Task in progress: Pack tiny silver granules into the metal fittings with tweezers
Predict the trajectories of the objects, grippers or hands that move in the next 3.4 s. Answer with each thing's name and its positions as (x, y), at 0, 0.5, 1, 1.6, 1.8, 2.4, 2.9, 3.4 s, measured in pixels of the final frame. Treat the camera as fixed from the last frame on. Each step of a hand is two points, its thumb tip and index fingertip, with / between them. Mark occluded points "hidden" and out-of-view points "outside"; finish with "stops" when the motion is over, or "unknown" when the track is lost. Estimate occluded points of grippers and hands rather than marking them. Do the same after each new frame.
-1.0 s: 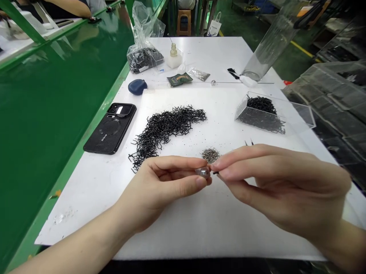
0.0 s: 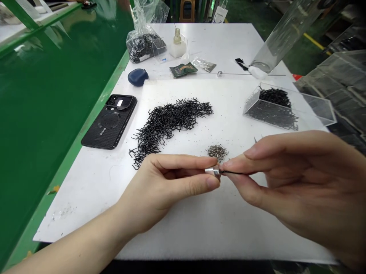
right hand: (225, 172)/(245, 162) (229, 173)/(240, 170) (229, 174)/(250, 163) (229, 173)/(255, 164) (228, 173)/(249, 164) (227, 170)/(248, 160) (227, 172)/(251, 166) (228, 169)/(252, 162)

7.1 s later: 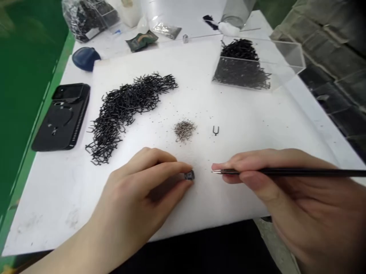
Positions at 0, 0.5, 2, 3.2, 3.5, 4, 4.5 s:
small silver metal fitting: (189, 176) (191, 177) (190, 176) (154, 154) (145, 146) (146, 143) (149, 146)
black tweezers: (292, 173) (253, 180) hidden hidden hidden hidden hidden
small black forked piece: (216, 131) (216, 131) (216, 131) (158, 114) (146, 143) (156, 139) (158, 142)
left hand: (177, 176)/(190, 173) (184, 171)/(194, 178) (179, 175)/(193, 177) (173, 159)/(162, 140) (168, 168)/(146, 143) (165, 153)/(147, 132) (167, 154)/(151, 132)
right hand: (230, 175)/(223, 171) (212, 181)/(204, 180) unknown

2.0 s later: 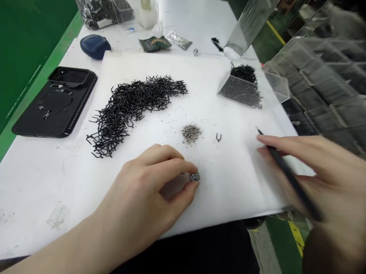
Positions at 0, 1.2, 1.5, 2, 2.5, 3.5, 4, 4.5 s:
small silver metal fitting: (194, 177) (173, 150) (168, 140) (169, 138) (171, 141) (171, 141) (172, 141) (173, 147)
small black forked piece: (218, 138) (196, 112) (178, 135) (183, 134) (185, 137) (183, 137) (184, 139) (185, 144)
left hand: (185, 174)/(197, 177) (191, 156)/(183, 137) (188, 163)/(171, 137) (187, 149)/(174, 127) (187, 150)/(176, 128) (188, 151)/(176, 129) (186, 150)/(174, 131) (190, 159)/(173, 140)

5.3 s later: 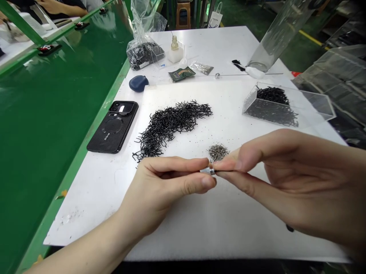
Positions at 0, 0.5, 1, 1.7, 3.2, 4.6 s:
small silver metal fitting: (208, 171) (208, 170) (207, 169) (218, 191) (213, 189) (216, 192)
black tweezers: (289, 228) (289, 228) (289, 228) (289, 228) (321, 89) (288, 129)
small black forked piece: (222, 170) (224, 170) (224, 167) (248, 132) hidden hidden
left hand: (230, 185)/(208, 163) (229, 187)/(208, 163) (225, 186)/(206, 164) (213, 193)/(225, 208) (208, 192)/(219, 188) (202, 190)/(222, 191)
right hand: (220, 167)/(232, 173) (219, 168)/(232, 174) (218, 169)/(230, 172) (237, 134)/(260, 131) (309, 88)/(264, 119) (231, 152)/(231, 152)

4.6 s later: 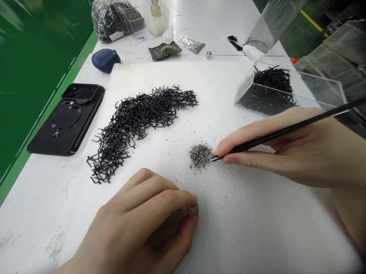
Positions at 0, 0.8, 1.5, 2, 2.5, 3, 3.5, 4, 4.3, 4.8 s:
small silver metal fitting: (193, 209) (194, 202) (196, 202) (195, 203) (195, 203) (196, 203) (195, 202) stops
black tweezers: (292, 129) (274, 149) (260, 174) (262, 173) (259, 170) (258, 171) (263, 163) (287, 130) (286, 131) (279, 137)
left hand: (177, 205)/(201, 210) (186, 197)/(196, 204) (188, 199)/(190, 209) (188, 201)/(190, 210) (191, 203)/(193, 210) (194, 203)/(195, 207) (188, 200)/(195, 204) (186, 208)/(194, 192) (179, 198)/(199, 196) (177, 203)/(201, 199)
right hand: (216, 157)/(216, 157) (215, 183)/(214, 178) (207, 213)/(203, 216) (213, 216)/(207, 217) (208, 202)/(207, 207) (211, 207)/(208, 209) (214, 200)/(213, 196) (216, 173)/(219, 174) (216, 171)/(215, 173) (209, 174)/(211, 179)

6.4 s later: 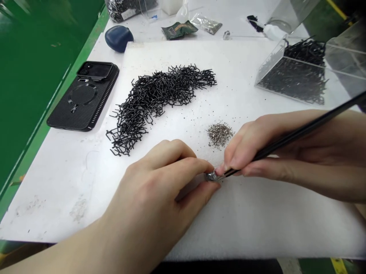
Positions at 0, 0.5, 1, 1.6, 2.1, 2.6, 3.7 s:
black tweezers: (295, 135) (285, 144) (282, 144) (281, 147) (293, 143) (294, 139) (282, 148)
right hand: (233, 184)/(235, 179) (232, 176)/(227, 173) (227, 168)/(231, 174) (228, 177)/(231, 175) (234, 178)/(235, 182) (237, 174)/(235, 179) (233, 178)/(231, 175)

